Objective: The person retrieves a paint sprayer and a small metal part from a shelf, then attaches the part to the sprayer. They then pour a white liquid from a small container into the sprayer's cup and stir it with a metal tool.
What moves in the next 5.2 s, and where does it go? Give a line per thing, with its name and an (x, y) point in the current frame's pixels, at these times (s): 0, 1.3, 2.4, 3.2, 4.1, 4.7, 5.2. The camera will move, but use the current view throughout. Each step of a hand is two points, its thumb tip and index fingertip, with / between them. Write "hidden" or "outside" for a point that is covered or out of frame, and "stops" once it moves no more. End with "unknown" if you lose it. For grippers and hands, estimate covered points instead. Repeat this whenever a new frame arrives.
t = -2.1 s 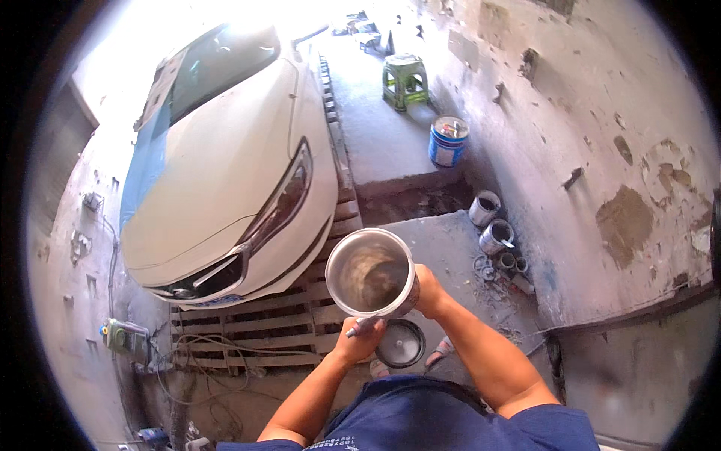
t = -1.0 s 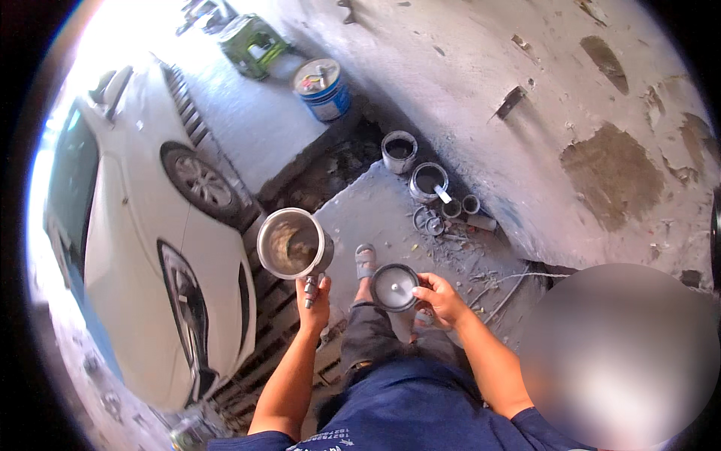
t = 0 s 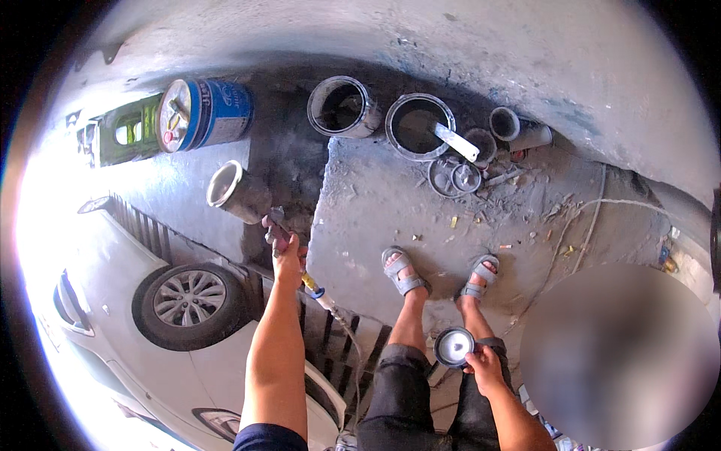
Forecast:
paint spray gun with metal cup: (255, 205) (355, 162) (228, 283) outside outside outside outside
round black cup lid: (455, 347) (446, 349) (475, 378) outside outside outside outside
left hand: (294, 236)/(290, 238) (359, 226)/(343, 216) (284, 325)/(277, 320) outside outside outside outside
right hand: (467, 355)/(468, 348) (458, 359)/(457, 352) (487, 388)/(487, 382) outside outside outside outside

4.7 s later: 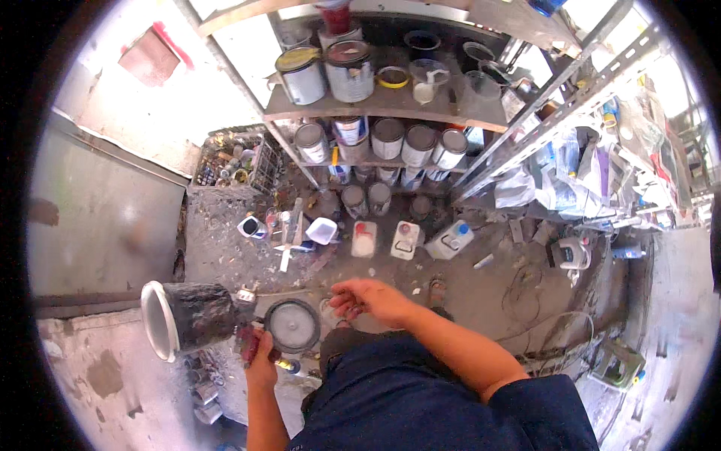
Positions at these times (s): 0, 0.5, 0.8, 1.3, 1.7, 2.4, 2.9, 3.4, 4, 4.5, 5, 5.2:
paint spray gun with metal cup: (211, 316) (245, 374) (219, 428) outside (234, 447) (240, 398) (272, 360) (296, 335) (302, 368) (303, 379) (318, 388) (308, 388)
round black cup lid: (292, 326) (364, 337) (345, 374) (333, 414) (338, 405) (337, 368) (359, 342) (383, 319) (383, 334) (380, 339) (394, 343) (384, 343)
left hand: (268, 336)/(265, 334) (330, 358)/(324, 360) (313, 400)/(310, 404) (313, 437)/(314, 441) (309, 425)/(308, 429) (312, 388)/(307, 389) (336, 360)/(335, 369) (363, 337)/(360, 344) (364, 359)/(358, 359) (366, 363)/(362, 364) (387, 365)/(353, 368) (376, 368)/(350, 369)
right hand: (353, 282)/(334, 291) (445, 266)/(448, 279) (416, 304)/(420, 308) (391, 357)/(387, 350) (393, 379)/(370, 358) (411, 340)/(414, 330) (550, 221)/(547, 219) (655, 113)/(651, 114) (588, 41)/(586, 41) (593, 40)/(588, 41) stops

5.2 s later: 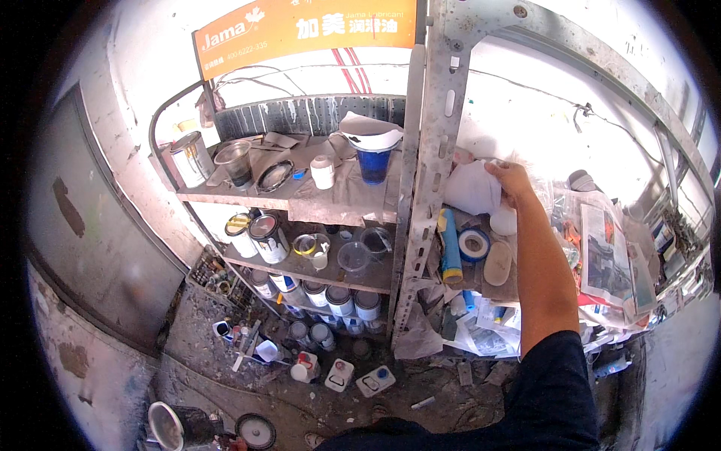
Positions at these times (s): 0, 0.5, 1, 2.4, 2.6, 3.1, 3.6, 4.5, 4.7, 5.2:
paint spray gun with metal cup: (193, 427) (193, 428) (193, 419) (162, 431) (166, 426) (184, 431) (184, 434) (211, 414) (247, 445) (219, 449)
round black cup lid: (256, 431) (255, 432) (256, 425) (210, 433) (213, 430) (228, 433) (229, 435) (244, 424) (243, 427) (240, 434)
white paper cone strainer: (473, 187) (516, 163) (477, 289) (265, 448) (264, 412) (260, 446) outside (142, 388) (148, 412) (235, 415)
left hand: (244, 443)/(225, 434) (243, 445)/(234, 437) (241, 433)/(239, 432) (198, 439)/(200, 444) (201, 436)/(202, 441) (216, 440)/(217, 443) (217, 442)/(219, 447) (235, 434)/(233, 432) (249, 433)/(243, 426) (247, 433)/(243, 429)
right hand: (489, 165)/(488, 169) (531, 138)/(532, 146) (490, 305)/(518, 247) (256, 430)/(264, 417) (264, 387)/(268, 386) (261, 442)/(270, 437) (260, 450)/(272, 449) (161, 426)/(153, 417) (169, 443)/(157, 436) (161, 444)/(141, 419)

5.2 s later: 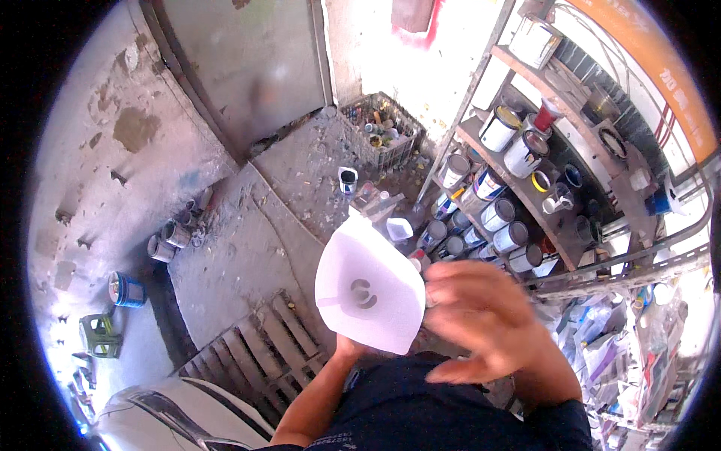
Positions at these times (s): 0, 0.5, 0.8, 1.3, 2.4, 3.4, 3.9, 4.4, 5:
paint spray gun with metal cup: (319, 318) (276, 305) (262, 282) (283, 300) (278, 309) (312, 304) (361, 344) (367, 331) (375, 314)
round black cup lid: (359, 312) (342, 315) (324, 305) (313, 318) (313, 331) (363, 308) hidden hidden hidden
white paper cone strainer: (368, 288) (222, 322) (230, 264) hidden hidden (265, 313) (363, 293) (396, 280) (391, 277)
small plastic paint cup: (410, 268) (410, 268) (410, 268) (410, 268) (412, 269) (428, 263) (453, 233) (432, 236) (415, 243)
left hand: (373, 316)/(368, 309) (324, 318)/(320, 320) (311, 308)/(308, 310) (315, 323)/(299, 316) (313, 338)/(306, 332) (347, 310)/(347, 320) (371, 311)/(370, 305) (383, 313)/(382, 310) (383, 312)/(380, 306)
right hand: (431, 359)/(435, 308) (439, 313)/(438, 317) (407, 299)/(405, 299) (401, 280)/(399, 280) (405, 279)/(406, 281) (434, 278)/(434, 280) (473, 248)/(470, 252) (462, 244)/(458, 251) (447, 246)/(454, 251)

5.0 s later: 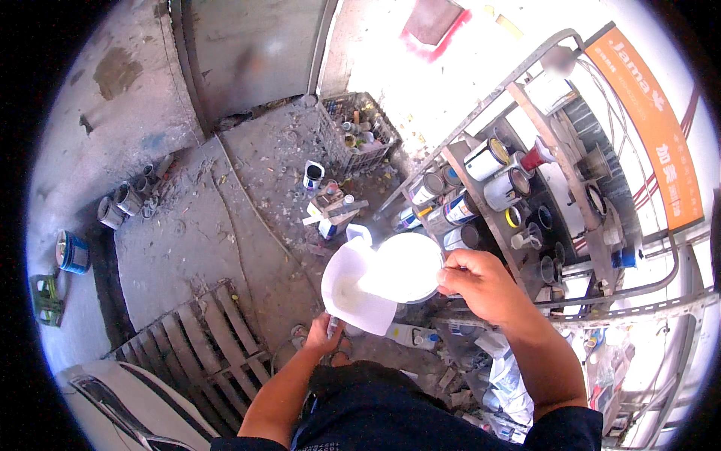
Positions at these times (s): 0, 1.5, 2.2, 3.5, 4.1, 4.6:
paint spray gun with metal cup: (332, 325) (339, 317) (337, 312) (333, 311) (329, 309) (327, 307)
white paper cone strainer: (354, 289) (363, 279) (359, 270) (353, 265) stops
small plastic paint cup: (407, 267) (408, 243) (403, 236) (412, 242) (410, 237) (402, 232)
left hand: (342, 324)/(338, 317) (350, 316)/(345, 312) (348, 312)/(341, 311) (346, 310)/(338, 313) (343, 307)/(337, 308) (340, 307)/(333, 308)
right hand: (441, 276)/(444, 281) (440, 281)/(448, 276) (435, 307)/(446, 303) (447, 322)/(454, 303) (447, 319)/(451, 301) (439, 315)/(444, 299)

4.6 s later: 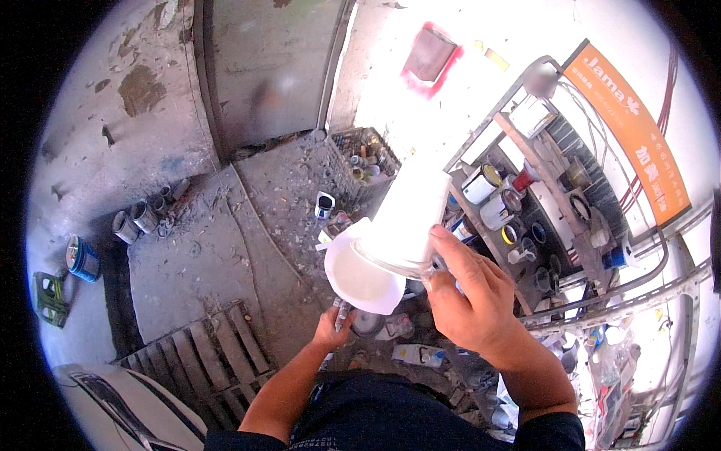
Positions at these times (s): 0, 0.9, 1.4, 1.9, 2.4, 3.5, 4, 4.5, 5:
paint spray gun with metal cup: (341, 316) (338, 315) (335, 315) (334, 321) (330, 328) (206, 341) (211, 348) (212, 348) (221, 348)
round black cup lid: (367, 322) (365, 322) (362, 323) (360, 329) (354, 335) (272, 358) (260, 367) (263, 352) (269, 353)
white paper cone strainer: (362, 274) (357, 273) (356, 272) (354, 280) (354, 286) hidden hidden hidden hidden
small plastic paint cup: (407, 222) (400, 216) (397, 211) (394, 235) (406, 236) (376, 298) stops
left hand: (353, 315)/(347, 317) (350, 313)/(344, 316) (347, 314)/(341, 316) (345, 321)/(339, 321) (341, 327)/(337, 324) (265, 368)/(257, 362) (255, 363)/(249, 360) (261, 344)/(256, 343) (264, 344)/(259, 345)
right hand: (436, 279)/(439, 265) (426, 274)/(436, 269) (420, 265)/(433, 266) (424, 251)/(430, 252) (438, 242)/(432, 246) (382, 308)/(381, 310) (375, 318)/(371, 321) (349, 271)/(348, 272) (351, 238)/(352, 243)

